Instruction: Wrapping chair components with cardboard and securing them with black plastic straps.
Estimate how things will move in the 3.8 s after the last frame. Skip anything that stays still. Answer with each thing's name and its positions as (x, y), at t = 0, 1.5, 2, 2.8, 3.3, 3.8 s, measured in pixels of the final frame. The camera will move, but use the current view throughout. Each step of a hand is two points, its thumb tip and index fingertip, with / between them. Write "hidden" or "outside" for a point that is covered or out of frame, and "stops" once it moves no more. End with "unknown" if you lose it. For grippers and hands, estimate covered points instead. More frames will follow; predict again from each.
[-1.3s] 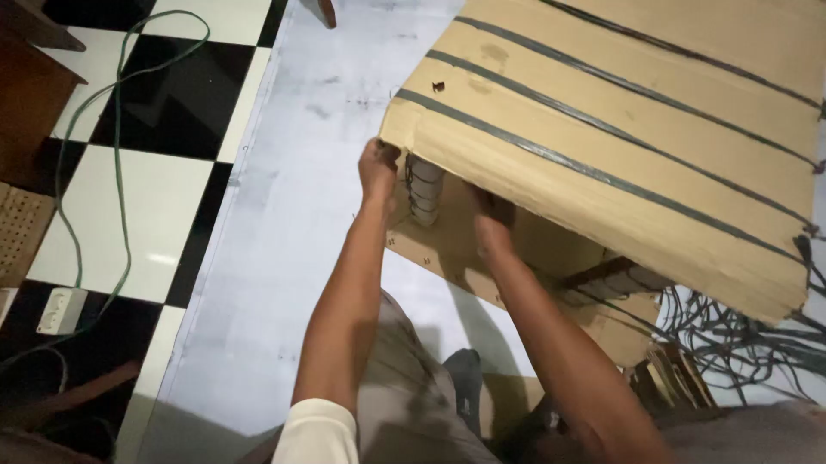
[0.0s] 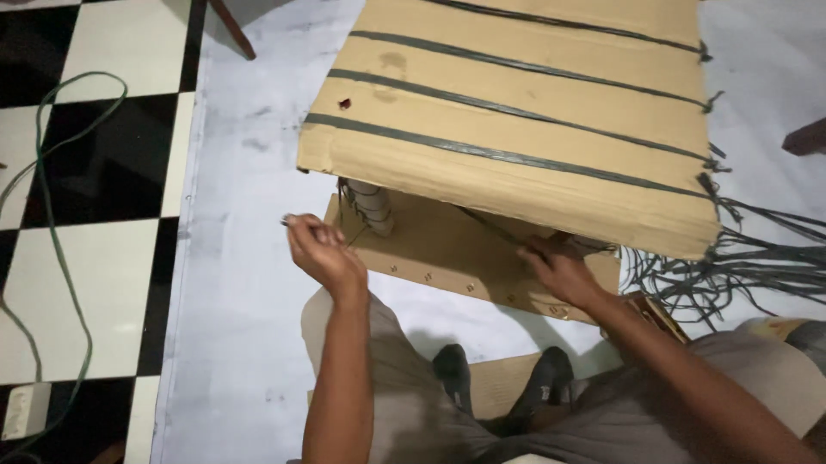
black plastic strap: (484, 224) (426, 264) (426, 258) (414, 248) (523, 224) (640, 199)
left hand: (288, 223)/(313, 231) (511, 270)/(513, 285) (502, 263)/(487, 290) (481, 238)/(468, 227) (507, 216)/(503, 210) (431, 217)/(440, 222)
right hand: (523, 254)/(525, 241) (528, 282)/(525, 274) (547, 285)/(544, 265) (603, 275)/(604, 269) (609, 225)/(589, 219) (650, 197)/(637, 198)

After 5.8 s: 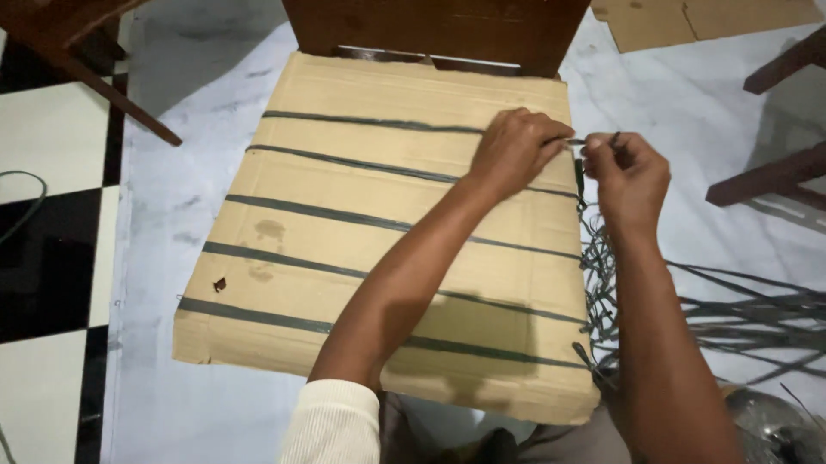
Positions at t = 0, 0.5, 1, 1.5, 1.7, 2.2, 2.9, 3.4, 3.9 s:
black plastic strap: (419, 126) (419, 130) (414, 131) (421, 102) (421, 116) (417, 96) (412, 129) (411, 134) (410, 138)
left hand: (566, 143)/(571, 134) (552, 144)/(550, 144) (554, 136)/(550, 136) (403, 102)/(408, 93) (285, 88)/(280, 78) (265, 97)/(265, 91) (566, 160)/(569, 154) (566, 151)/(566, 149) (567, 152)/(568, 145)
right hand: (593, 140)/(592, 148) (651, 141)/(651, 145) (575, 148)/(570, 122) (565, 142)/(564, 124) (565, 142)/(565, 122) (573, 144)/(571, 124) (586, 142)/(585, 126) (589, 146)/(584, 148) (585, 144)/(585, 129)

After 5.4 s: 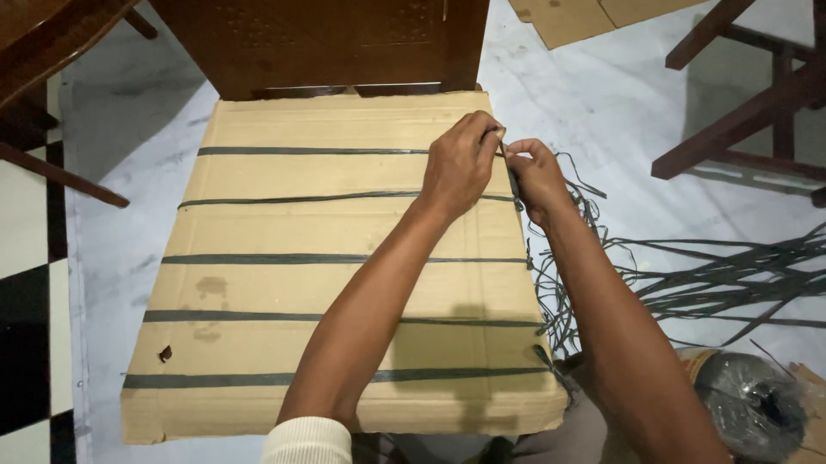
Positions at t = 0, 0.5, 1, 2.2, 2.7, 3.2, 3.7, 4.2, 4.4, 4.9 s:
left hand: (498, 131)/(495, 133) (507, 157)/(497, 154) (501, 156)/(494, 156) (500, 152)/(492, 152) (494, 153)/(498, 145) (496, 157)/(490, 155) (492, 154)/(489, 152) (505, 163)/(498, 155) (498, 161)/(490, 162) (491, 151)/(483, 154)
right hand: (506, 153)/(509, 150) (507, 159)/(506, 160) (511, 153)/(514, 178) (518, 154)/(517, 149) (507, 160)/(506, 156) (513, 148)/(514, 146) (505, 157)/(506, 154) (512, 149)/(505, 157) (513, 150)/(508, 161) (511, 161)/(508, 168)

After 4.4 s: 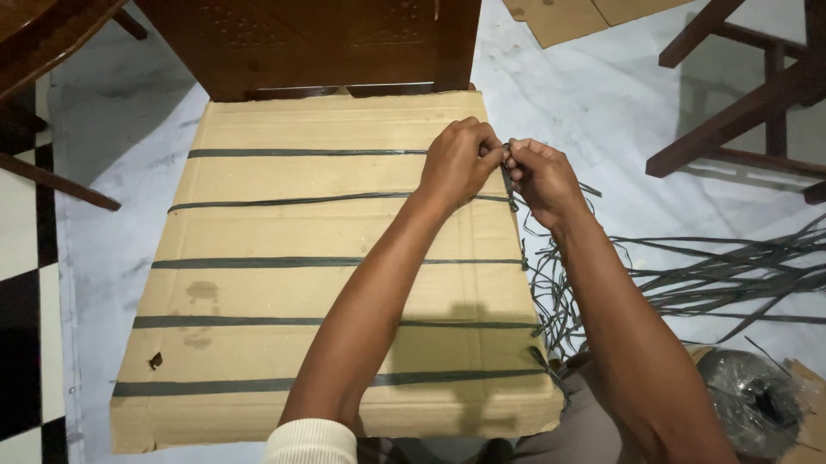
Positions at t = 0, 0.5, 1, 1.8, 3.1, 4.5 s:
black plastic strap: (343, 152) (343, 153) (341, 153) (345, 149) (340, 141) (341, 127)
left hand: (500, 153)/(492, 155) (492, 143)/(485, 147) (493, 133)/(487, 136) (506, 132)/(496, 136) (518, 133)/(504, 133) (536, 434)/(537, 423)
right hand: (515, 142)/(510, 154) (513, 154)/(509, 161) (505, 163)/(498, 169) (500, 161)/(500, 164) (538, 262)/(542, 248) (572, 411)/(575, 393)

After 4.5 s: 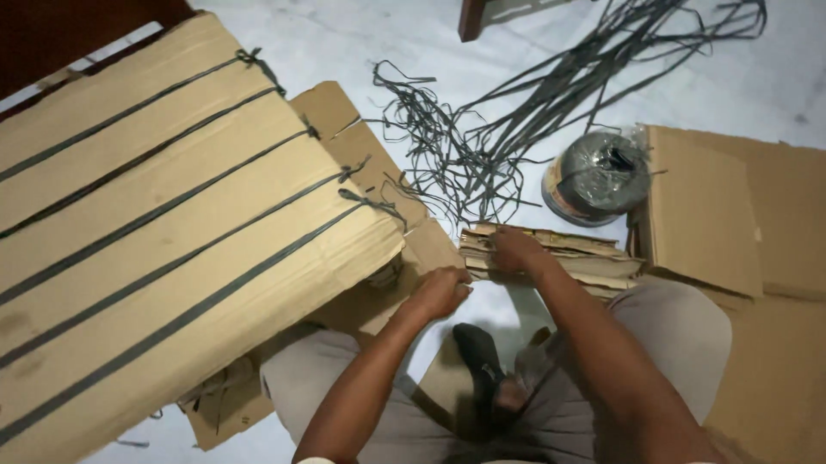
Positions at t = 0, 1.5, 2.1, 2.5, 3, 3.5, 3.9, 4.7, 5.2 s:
black plastic strap: hidden hidden (590, 120) (590, 106) (596, 117) (595, 117) (587, 114) (514, 154) (424, 209)
left hand: (468, 290)/(467, 283) (440, 317)/(437, 302) (439, 299)/(440, 290) (438, 297)/(437, 285) (440, 302)/(437, 288) (441, 287)/(439, 280) (438, 279)/(437, 269) (414, 254)/(409, 259) (323, 281)/(328, 275)
right hand: (492, 260)/(490, 246) (524, 199)/(526, 196) (514, 211)/(513, 208) (507, 220)/(512, 203) (519, 211)/(522, 200) (522, 194)/(524, 198) (510, 195)/(517, 197) (423, 247)/(417, 247) (342, 289)/(343, 277)

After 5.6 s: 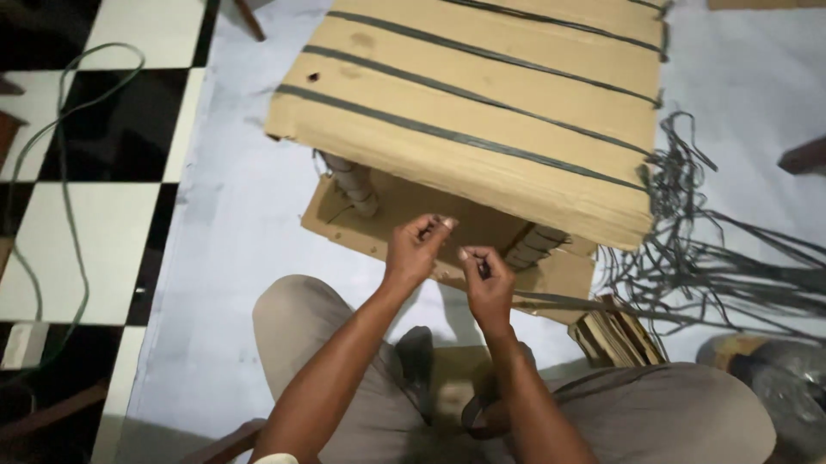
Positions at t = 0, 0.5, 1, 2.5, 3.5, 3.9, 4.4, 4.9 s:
black plastic strap: (600, 307) (555, 266) (556, 250) (397, 199) (391, 199) (362, 181) (370, 189) (381, 184)
left hand: (448, 225)/(446, 237) (310, 142)/(313, 137) (345, 121)/(353, 117) (446, 213)/(437, 228) (470, 211)/(458, 227) (416, 192)/(413, 200) (456, 207)/(450, 218) (483, 202)/(476, 210)
right hand: (465, 255)/(464, 256) (430, 192)/(429, 201) (411, 126)/(411, 133) (499, 228)/(497, 209) (517, 216)/(517, 204) (520, 215)/(518, 206) (511, 216)/(515, 212) (521, 219)/(522, 213)

